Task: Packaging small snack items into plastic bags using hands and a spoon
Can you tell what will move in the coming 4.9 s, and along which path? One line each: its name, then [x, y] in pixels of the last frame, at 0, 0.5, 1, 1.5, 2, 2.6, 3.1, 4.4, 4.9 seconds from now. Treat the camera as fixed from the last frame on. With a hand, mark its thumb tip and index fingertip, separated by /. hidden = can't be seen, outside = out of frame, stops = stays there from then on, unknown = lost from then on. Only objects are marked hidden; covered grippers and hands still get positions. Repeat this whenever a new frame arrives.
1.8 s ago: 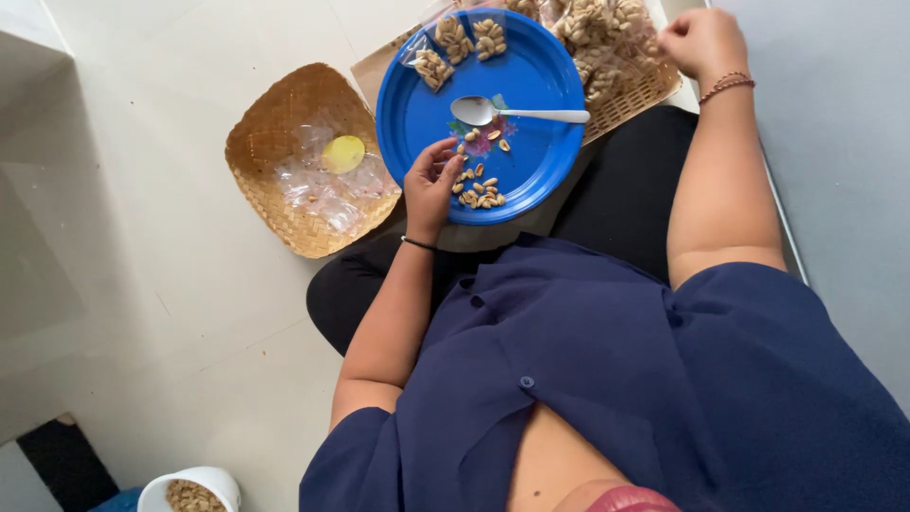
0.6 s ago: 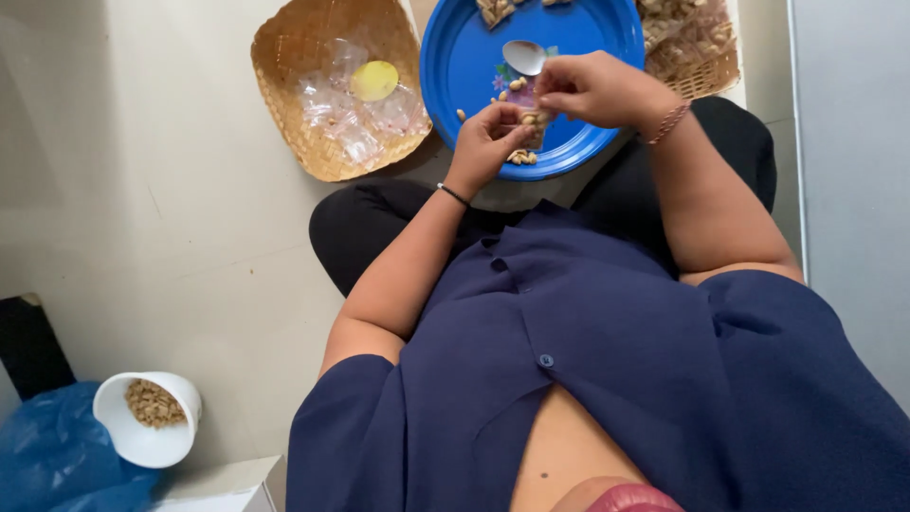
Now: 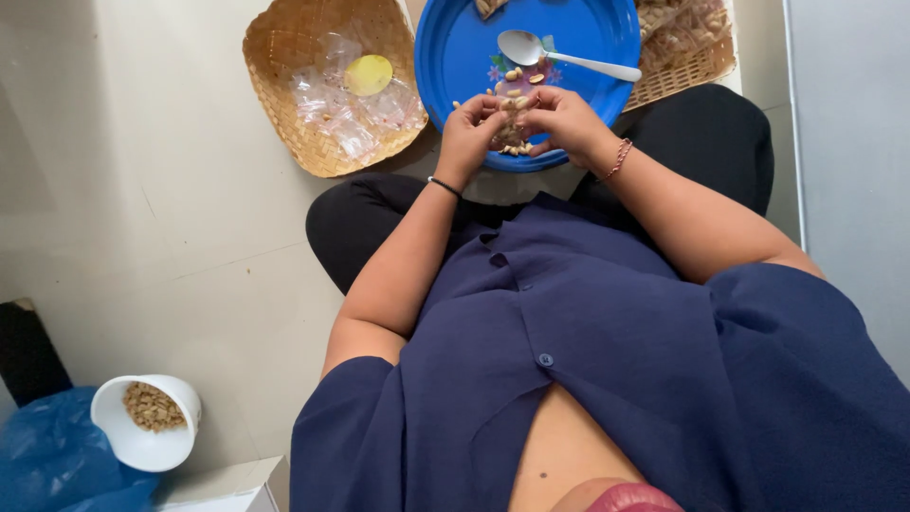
small zip bag of peanuts: [512, 122] [513, 129] [508, 130] [502, 135] [501, 138] [513, 90] [511, 92] [506, 130] [508, 137]
right hand: [517, 119]/[526, 113] [513, 119]/[513, 121] [516, 108]/[510, 114] [512, 114]/[511, 123] [519, 95]/[519, 115] [518, 101]/[514, 84] [519, 94]/[520, 91] [512, 111]/[512, 114] [514, 103]/[518, 124]

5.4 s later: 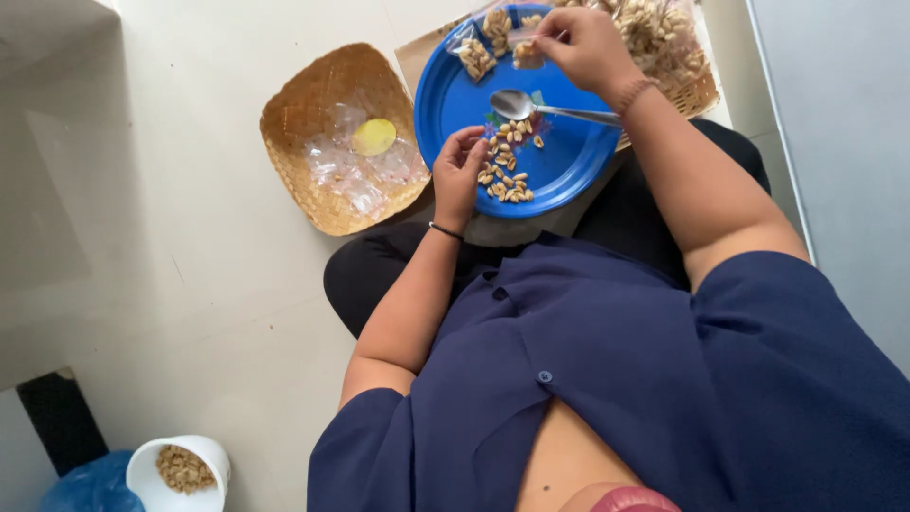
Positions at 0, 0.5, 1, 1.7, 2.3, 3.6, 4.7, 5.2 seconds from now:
small zip bag of peanuts: [528, 47] [507, 47] stops
small zip bag of peanuts: hidden hidden [629, 31] [525, 152] [529, 181] [528, 180] [528, 174] [529, 182]
left hand: [484, 142]/[482, 130] [482, 144]/[482, 134] [488, 150]/[488, 141] [527, 161]/[522, 154] [521, 176]/[529, 164] [518, 164]/[520, 166] [523, 169]/[518, 147] [522, 168]/[519, 159]
right hand: [533, 38]/[538, 44] outside [633, 24]/[653, 25] [531, 173]/[539, 159] [530, 176]/[540, 169] [528, 162]/[532, 167] [524, 162]/[531, 156] [525, 165]/[529, 153]

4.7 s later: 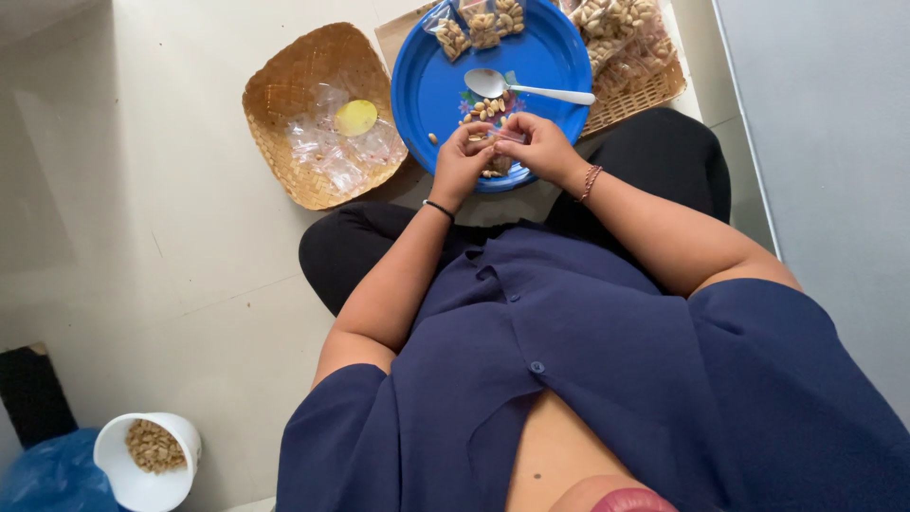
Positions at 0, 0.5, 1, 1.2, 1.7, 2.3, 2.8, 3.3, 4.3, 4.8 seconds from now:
small zip bag of peanuts: [496, 148] [495, 153] [494, 151] [495, 152] [493, 156] [488, 160] [492, 121] [510, 12] [517, 14] [517, 14]
small zip bag of peanuts: hidden hidden hidden hidden hidden hidden hidden hidden [593, 55] [564, 134]
left hand: [496, 148]/[491, 127] [495, 147]/[491, 138] [494, 140]/[492, 132] [495, 141]/[493, 134] [495, 144]/[495, 131] [488, 143]/[492, 136] [497, 141]/[481, 121] [468, 118]/[461, 98] [544, 123]/[526, 65] [581, 154]/[583, 129]
right hand: [496, 140]/[503, 135] [496, 141]/[500, 130] [498, 137]/[501, 134] [501, 135]/[503, 138] [500, 137]/[502, 142] [496, 141]/[498, 143] [498, 144]/[498, 123] [522, 17]/[528, 8] [611, 49]/[613, 49] [582, 126]/[583, 124]

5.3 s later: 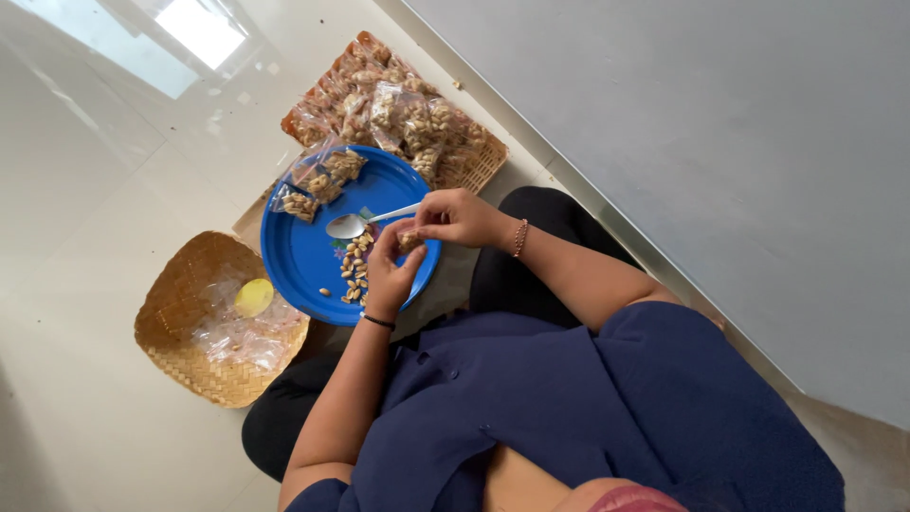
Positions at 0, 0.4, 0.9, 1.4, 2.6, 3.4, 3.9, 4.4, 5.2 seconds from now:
small zip bag of peanuts: [409, 238] [401, 231] [394, 228] [390, 248] [403, 242] [406, 251] [406, 264] [405, 278] [381, 263]
left hand: [424, 244]/[412, 218] [396, 228]/[389, 223] [397, 232]/[386, 222] [395, 238]/[388, 232] [407, 239]/[402, 232] [409, 242]/[407, 238] [402, 252]/[403, 249] [399, 254]/[406, 256] [402, 264]/[394, 261]
right hand: [415, 234]/[418, 229] [412, 243]/[410, 229] [405, 234]/[403, 227] [399, 241]/[396, 234] [410, 244]/[409, 239] [409, 243]/[410, 242] [406, 251]/[410, 248] [402, 259]/[408, 264] [396, 246]/[394, 239]

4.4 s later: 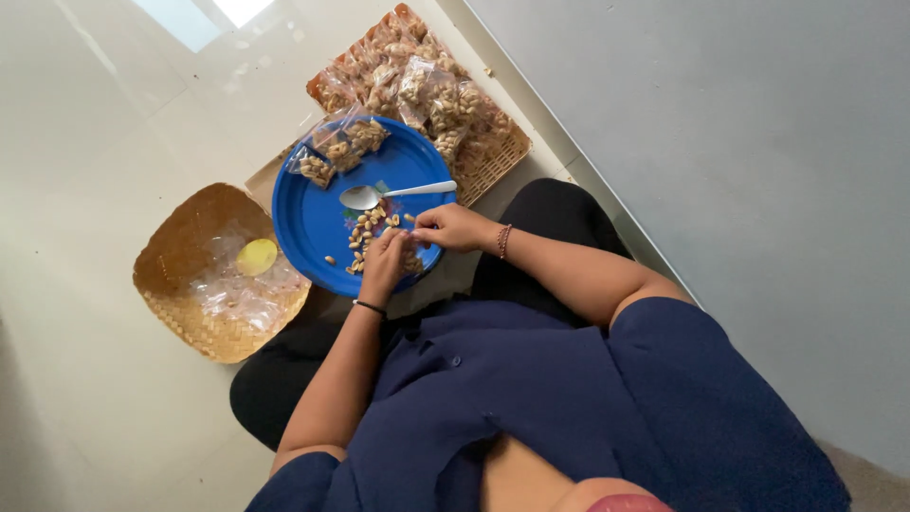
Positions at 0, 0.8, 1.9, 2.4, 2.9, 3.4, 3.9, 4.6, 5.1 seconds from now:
small zip bag of peanuts: [412, 255] [393, 235] [359, 146] stops
left hand: [408, 231]/[415, 234] [411, 240]/[404, 236] [311, 245]/[309, 240] [322, 299]/[310, 290] [295, 284]/[295, 278] [281, 290]/[256, 283] [259, 293]/[259, 301] [255, 295]/[260, 297] [225, 247]/[207, 237]
right hand: [412, 236]/[417, 242] [409, 221]/[408, 213] [393, 152]/[397, 147] [431, 176]/[432, 173] [422, 176]/[420, 172] [418, 180]/[418, 173] [419, 182]/[415, 175] [420, 184]/[414, 177] [393, 201]/[389, 194]

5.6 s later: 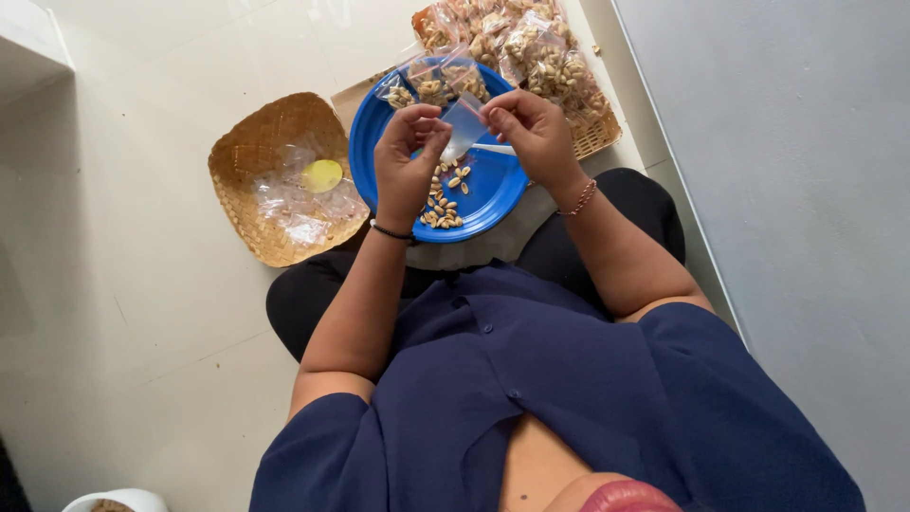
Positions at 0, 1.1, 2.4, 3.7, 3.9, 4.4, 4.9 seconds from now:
empty clear zip bag: [462, 127] [452, 175] [449, 157] [383, 178] [396, 179] [420, 182] [426, 169]
metal spoon: [486, 146] [486, 146] hidden [471, 144] [473, 161] [510, 149] [475, 193]
loose peanuts: [444, 198] [444, 198] [444, 198] [444, 198] [444, 194] [454, 196] [457, 214]
left hand: [450, 130]/[440, 114] [447, 165]/[445, 162] [454, 150]/[454, 133] [405, 162]/[393, 169] [415, 164]/[403, 171] [437, 173]/[427, 176] [449, 155]/[435, 160]
right hand: [491, 111]/[482, 114] [449, 163]/[450, 158] [454, 157]/[462, 158] [507, 137]/[507, 143] [504, 146]/[501, 149] [542, 138]/[536, 147] [503, 179]/[496, 173]

